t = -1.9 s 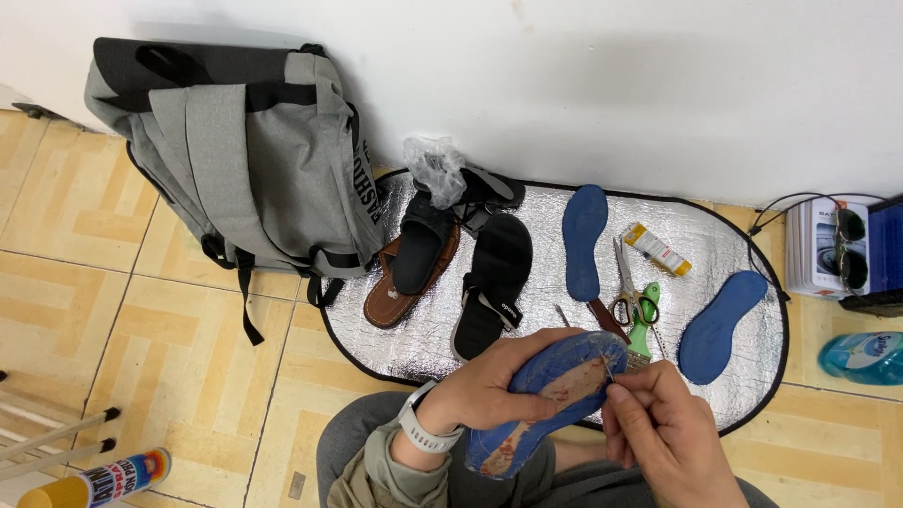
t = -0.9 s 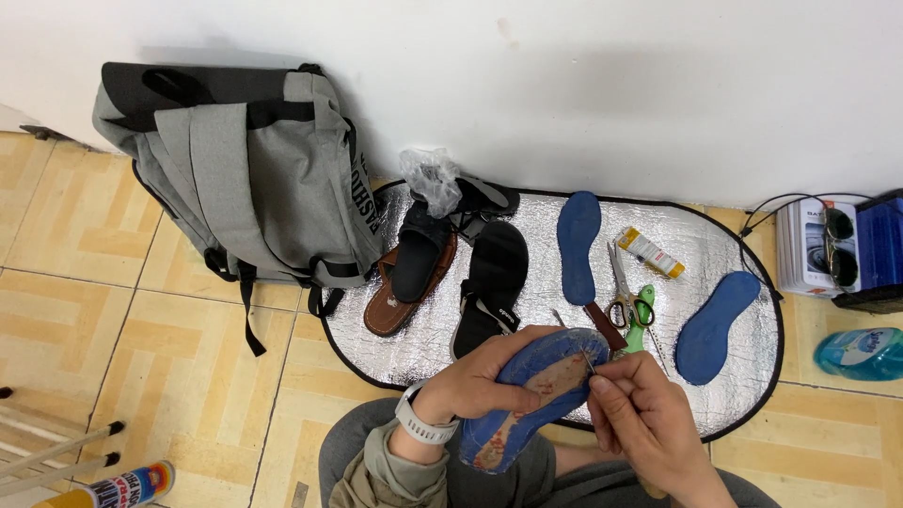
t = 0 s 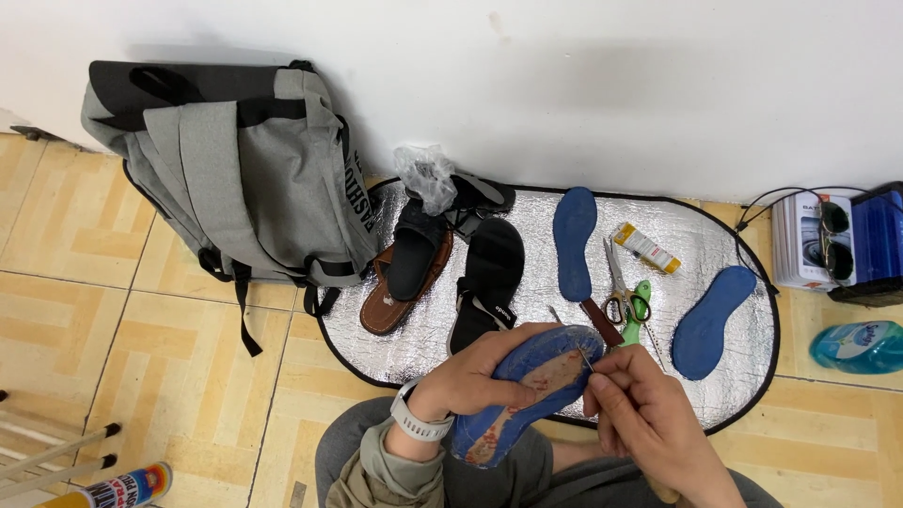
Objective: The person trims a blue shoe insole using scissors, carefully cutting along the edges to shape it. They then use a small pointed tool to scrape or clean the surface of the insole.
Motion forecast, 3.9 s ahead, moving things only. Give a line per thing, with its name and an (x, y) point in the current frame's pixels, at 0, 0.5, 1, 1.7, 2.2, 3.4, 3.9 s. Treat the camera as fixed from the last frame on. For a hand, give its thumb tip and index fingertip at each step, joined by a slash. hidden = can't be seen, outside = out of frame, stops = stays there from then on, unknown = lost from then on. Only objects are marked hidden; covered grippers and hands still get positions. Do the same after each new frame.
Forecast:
worn blue insole with tan patch: (528, 392) (529, 395) (533, 396) (548, 381) (564, 379) (550, 413) (554, 412)
awl with wooden handle: (622, 421) (622, 420) (621, 411) (618, 400) (615, 392) (683, 333) (701, 350)
left hand: (533, 399)/(563, 337) (531, 400)/(564, 337) (535, 403)/(569, 339) (552, 388)/(575, 323) (563, 394)/(583, 319) (546, 412)/(582, 353) (550, 414)/(586, 352)
right hand: (600, 383)/(592, 381) (600, 384)/(594, 382) (597, 378)/(595, 375) (594, 365)/(601, 354) (594, 358)/(609, 348) (651, 353)/(631, 349) (662, 365)/(643, 350)

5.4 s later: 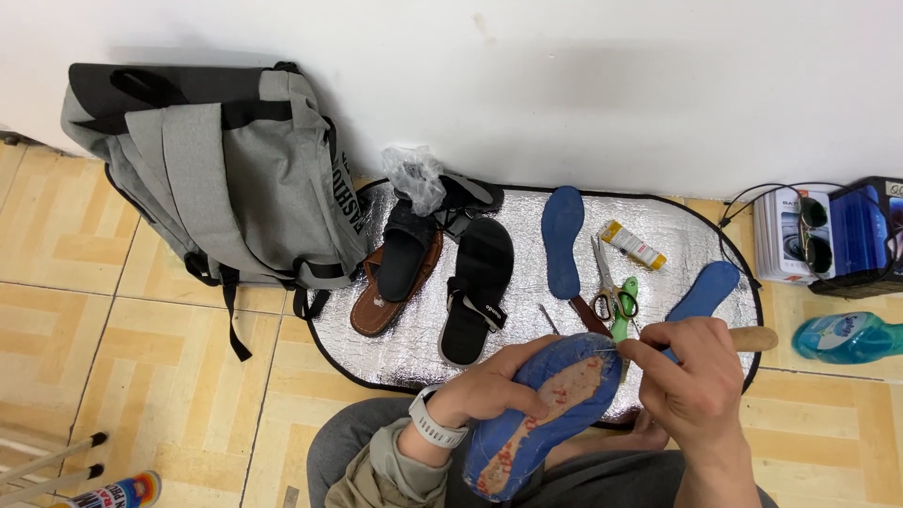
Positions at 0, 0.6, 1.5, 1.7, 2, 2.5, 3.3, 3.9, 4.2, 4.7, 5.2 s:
worn blue insole with tan patch: (543, 412) (543, 402) (550, 387) (540, 396) (543, 395) (551, 385) (543, 400) (540, 395) stops
awl with wooden handle: (686, 344) hidden hidden hidden hidden (669, 360) (663, 366) (659, 371) (669, 369) (681, 370) (687, 365)
left hand: (540, 411)/(577, 351) (545, 405)/(577, 338) (547, 404)/(581, 332) (539, 402)/(571, 331) (541, 402)/(567, 329) (549, 402)/(575, 327) (544, 409)/(582, 347) (544, 390)/(565, 322) (537, 383)/(557, 320) stops
right hand: (643, 358)/(625, 350) (608, 354)/(613, 334) (622, 340)/(622, 332) (682, 329)/(670, 339) (607, 357)/(607, 338) (607, 344)/(604, 337) (682, 354)/(676, 355) (618, 353)/(609, 354) (625, 353)/(618, 344) (635, 354)/(611, 348) (639, 363)/(612, 345)

